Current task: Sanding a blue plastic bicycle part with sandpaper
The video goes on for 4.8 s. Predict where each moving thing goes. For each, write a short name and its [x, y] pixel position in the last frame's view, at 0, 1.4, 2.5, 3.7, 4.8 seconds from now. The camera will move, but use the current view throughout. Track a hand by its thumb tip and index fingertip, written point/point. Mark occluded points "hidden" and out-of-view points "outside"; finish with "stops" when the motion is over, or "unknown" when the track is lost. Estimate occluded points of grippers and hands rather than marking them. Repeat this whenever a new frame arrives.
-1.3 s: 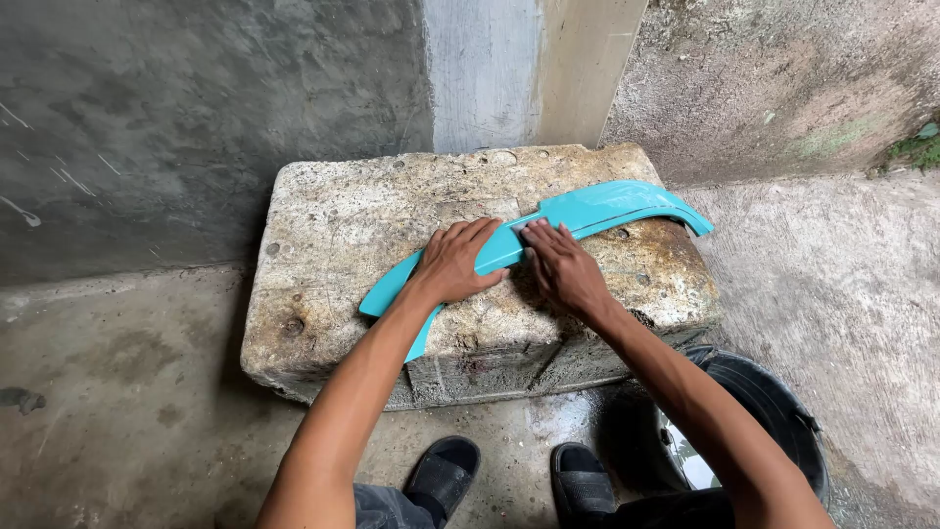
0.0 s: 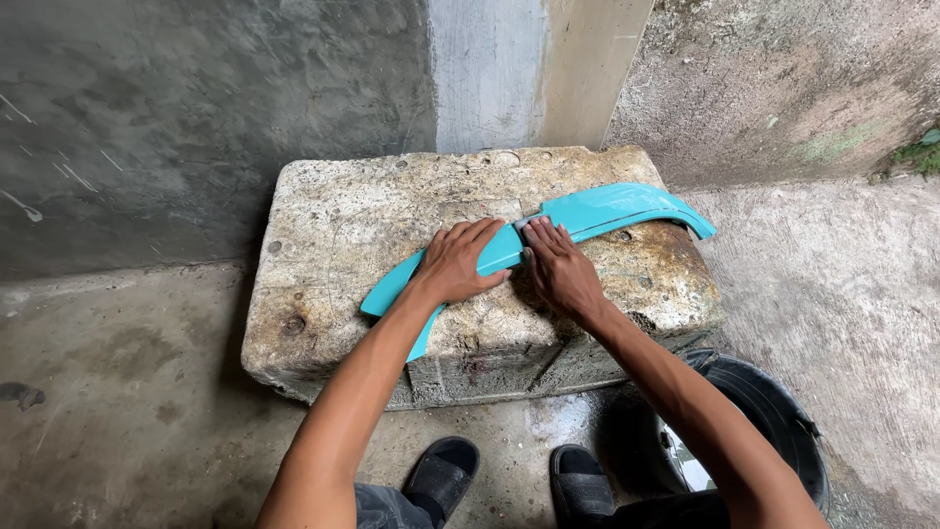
small dark sandpaper piece: [527, 222] [502, 234] [523, 225] [522, 226] [544, 212]
left hand: [501, 275]/[501, 220] [502, 276]/[483, 205] [507, 273]/[487, 219] stops
right hand: [525, 252]/[521, 230] [499, 260]/[493, 242] [518, 248]/[512, 231] [515, 251]/[510, 231] [535, 229]/[532, 214]

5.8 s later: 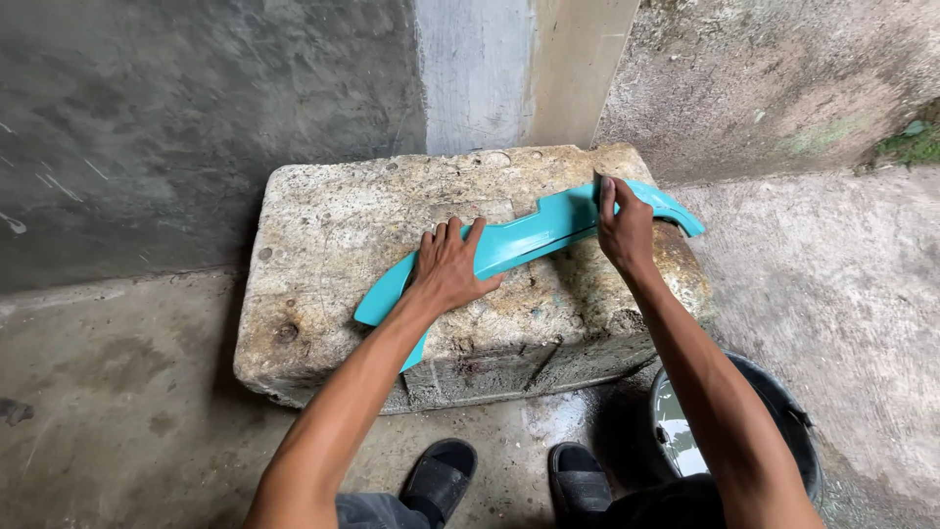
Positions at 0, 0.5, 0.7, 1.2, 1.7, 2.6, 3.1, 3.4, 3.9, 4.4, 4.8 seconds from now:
small dark sandpaper piece: [601, 182] [632, 163] [628, 162] [582, 177] [558, 185] [552, 192] [566, 184] [549, 195] [540, 206] [548, 193] [559, 181]
left hand: [500, 279]/[480, 222] [496, 263]/[505, 204] [480, 257]/[489, 197] [493, 259]/[473, 200] stops
right hand: [606, 183]/[595, 180] [638, 180]/[630, 165] [632, 181]/[624, 162] [567, 209]/[566, 182] [551, 222]/[544, 194] [542, 235]/[533, 206] [557, 222]/[548, 193] [547, 234]/[535, 207] [539, 245]/[526, 217] [538, 233]/[532, 204] [544, 209]/[540, 182]

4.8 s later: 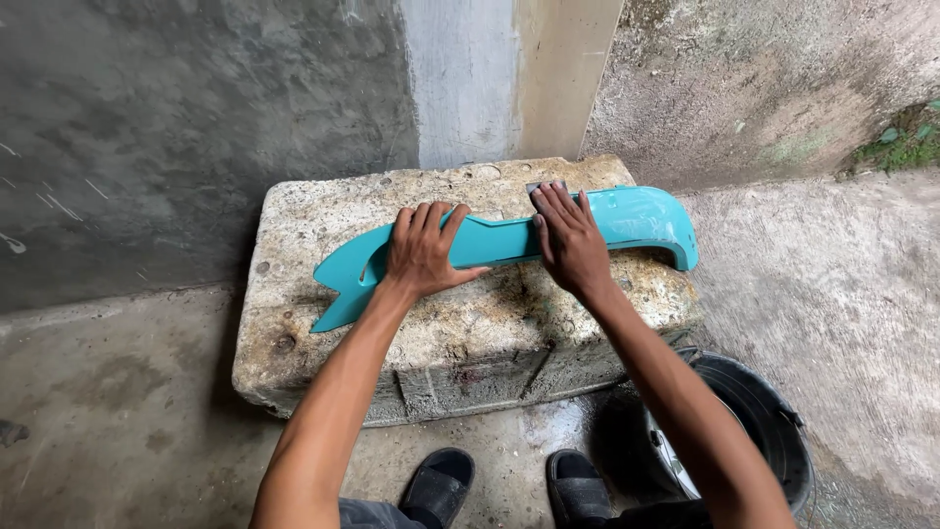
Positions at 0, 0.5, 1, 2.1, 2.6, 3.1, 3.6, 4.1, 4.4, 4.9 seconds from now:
small dark sandpaper piece: [545, 190] [551, 190] [531, 215] [517, 222] [529, 211] [545, 197] [552, 193] [551, 196] [535, 209] [549, 205]
right hand: [532, 217]/[528, 192] [527, 217]/[537, 191] [513, 244]/[519, 215] [500, 254]/[504, 225] [511, 241]/[516, 211] [526, 225]/[534, 197] [536, 219]/[545, 193] [536, 224]/[541, 197] [517, 238]/[519, 209] [531, 238]/[533, 205]

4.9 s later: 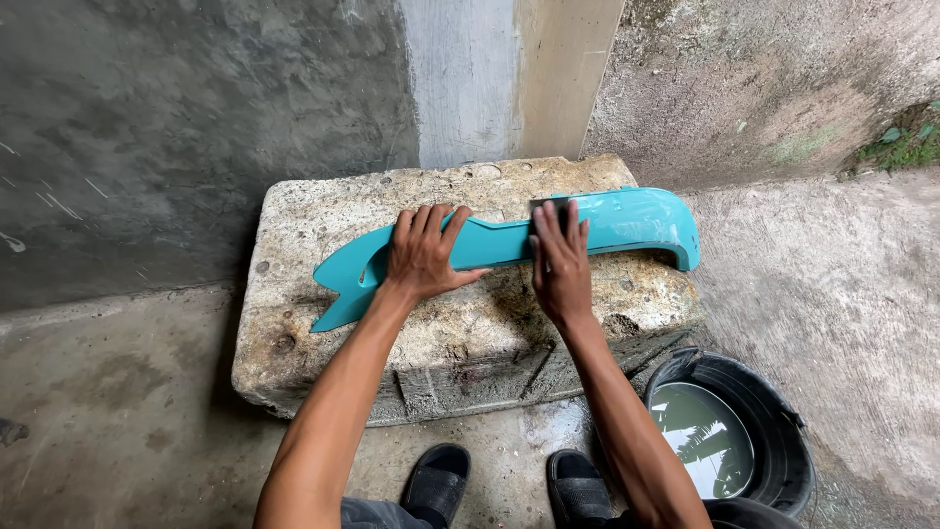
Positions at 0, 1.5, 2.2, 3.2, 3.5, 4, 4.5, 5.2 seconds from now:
small dark sandpaper piece: [551, 207] [555, 203] [555, 199] [557, 199] [540, 217] [535, 221] [536, 217] [542, 214]
right hand: [532, 240]/[534, 207] [561, 239]/[537, 214] [553, 230]/[538, 203] [553, 226]/[541, 201] [541, 249]/[525, 228] [534, 255]/[520, 235] [538, 251]/[521, 228] [541, 244]/[525, 222]

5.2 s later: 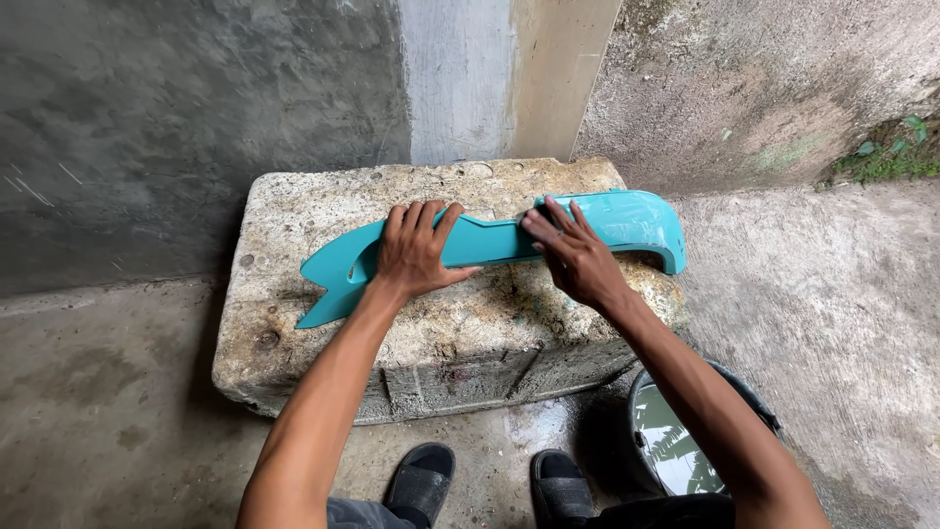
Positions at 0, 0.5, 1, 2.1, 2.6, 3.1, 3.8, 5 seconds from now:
small dark sandpaper piece: [536, 215] [532, 216] [534, 218] [547, 213] [542, 221] [540, 224] [563, 203] [558, 201]
right hand: [534, 245]/[519, 222] [530, 249]/[517, 225] [527, 251]/[516, 226] [527, 245]/[527, 213] [523, 252]/[521, 220] [524, 257]/[519, 226] [548, 228]/[547, 199] [540, 222]/[538, 195]

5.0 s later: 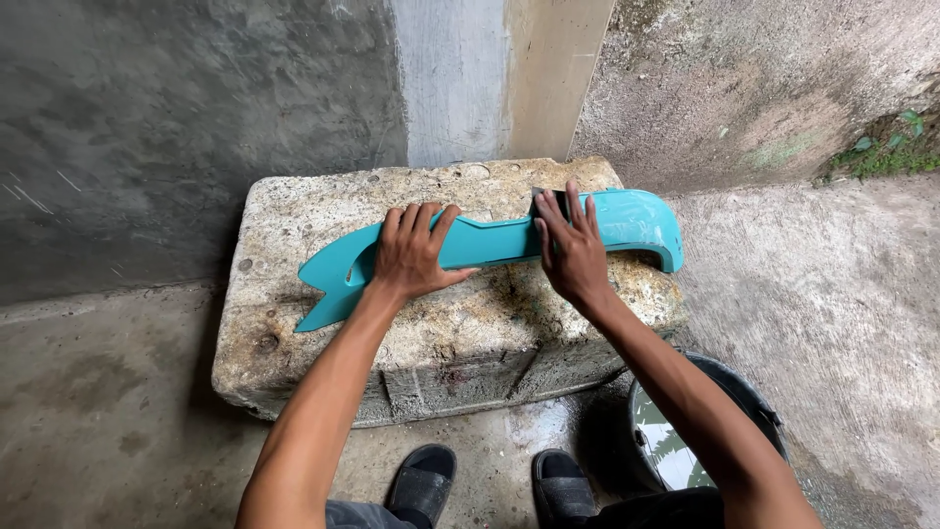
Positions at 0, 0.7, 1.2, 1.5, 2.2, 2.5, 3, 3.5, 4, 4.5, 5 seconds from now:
small dark sandpaper piece: [552, 201] [533, 211] [536, 204] [533, 210] [551, 197] [530, 219] [526, 223] [527, 221] [527, 221] [529, 216] [537, 205]
right hand: [535, 223]/[532, 196] [524, 240]/[516, 214] [524, 231]/[518, 206] [523, 235]/[515, 210] [537, 218]/[532, 193] [521, 246]/[512, 222] [518, 252]/[509, 226] [523, 248]/[514, 225] [523, 247]/[512, 225] [523, 241]/[512, 219] [527, 232]/[519, 209]

